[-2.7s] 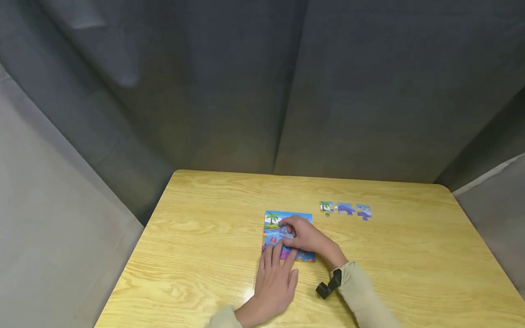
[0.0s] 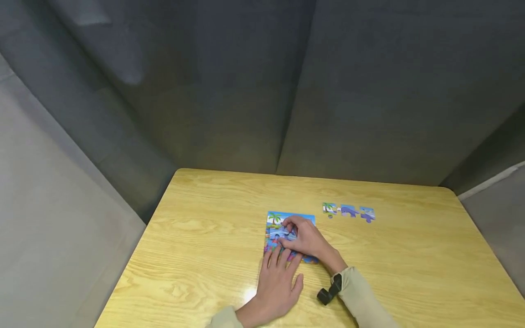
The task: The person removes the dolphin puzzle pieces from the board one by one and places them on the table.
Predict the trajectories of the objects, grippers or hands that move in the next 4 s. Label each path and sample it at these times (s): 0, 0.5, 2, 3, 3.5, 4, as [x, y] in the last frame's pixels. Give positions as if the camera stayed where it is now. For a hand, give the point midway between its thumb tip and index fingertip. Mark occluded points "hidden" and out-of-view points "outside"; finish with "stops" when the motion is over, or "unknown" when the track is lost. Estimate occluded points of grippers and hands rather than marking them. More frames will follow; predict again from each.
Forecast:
blue puzzle piece with shoreline: [278, 233] [285, 232] [329, 228] stops
right hand: [289, 232] [294, 230] [338, 227] [341, 226] stops

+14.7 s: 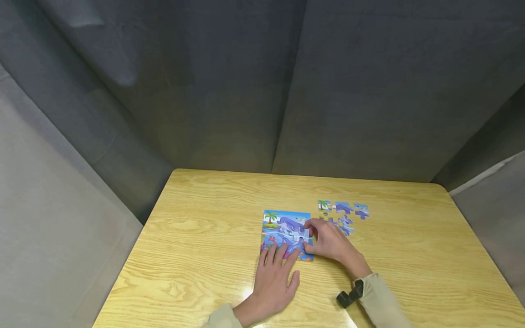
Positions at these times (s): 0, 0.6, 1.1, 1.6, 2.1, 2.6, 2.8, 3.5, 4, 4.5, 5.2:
blue puzzle piece with dolphin back and waves: [301, 235] [323, 232] [349, 228] [363, 227] stops
right hand: [311, 235] [333, 232] [357, 228] [371, 228] [372, 227] [372, 227] [373, 228] [375, 220] [320, 229] [293, 240] [287, 244]

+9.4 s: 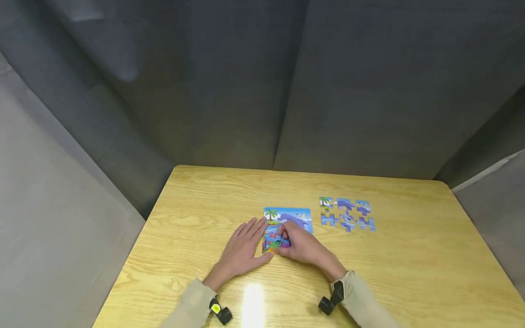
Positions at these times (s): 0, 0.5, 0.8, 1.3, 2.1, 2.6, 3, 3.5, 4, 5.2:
puzzle piece with coral and red fish: [273, 242] [273, 244] [272, 244] [272, 244] [274, 246] [275, 246] [279, 245] [298, 242] [318, 241] [330, 239]
right hand: [284, 241] [285, 239] [286, 239] [289, 237] [286, 245] [288, 245] [293, 243] [309, 241] [328, 241] [338, 239]

